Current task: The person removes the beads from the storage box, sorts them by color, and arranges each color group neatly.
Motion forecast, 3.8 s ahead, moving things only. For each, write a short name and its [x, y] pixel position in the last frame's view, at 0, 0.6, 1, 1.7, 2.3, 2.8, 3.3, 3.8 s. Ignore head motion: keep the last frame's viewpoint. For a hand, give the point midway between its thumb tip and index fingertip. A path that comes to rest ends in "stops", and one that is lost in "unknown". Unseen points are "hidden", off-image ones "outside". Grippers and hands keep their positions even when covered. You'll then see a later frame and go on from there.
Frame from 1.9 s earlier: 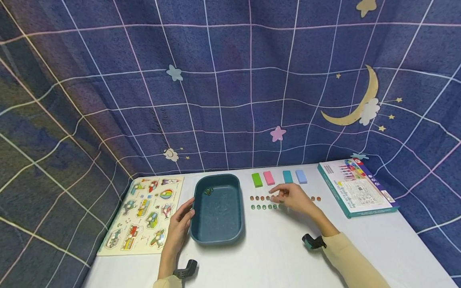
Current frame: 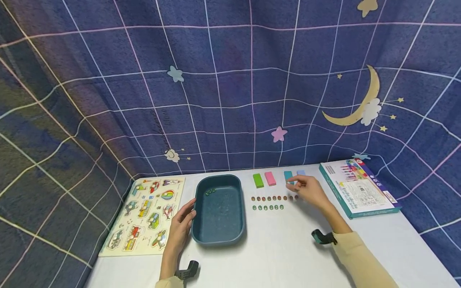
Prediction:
brownish glass bead: [290, 183] [325, 200] stops
right hand: [281, 183] [319, 199] [320, 199] [278, 175] [204, 181] [203, 194] [202, 196] [200, 188]

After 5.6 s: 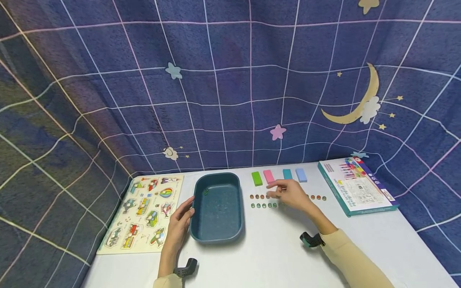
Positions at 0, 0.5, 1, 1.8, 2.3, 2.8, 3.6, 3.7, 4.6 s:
green glass bead: [207, 191] [207, 191] [208, 194] [254, 180] [291, 203] stops
right hand: [262, 191] [203, 181] [202, 193] [248, 181] [286, 201] [285, 204] [214, 174] [206, 177] [200, 194]

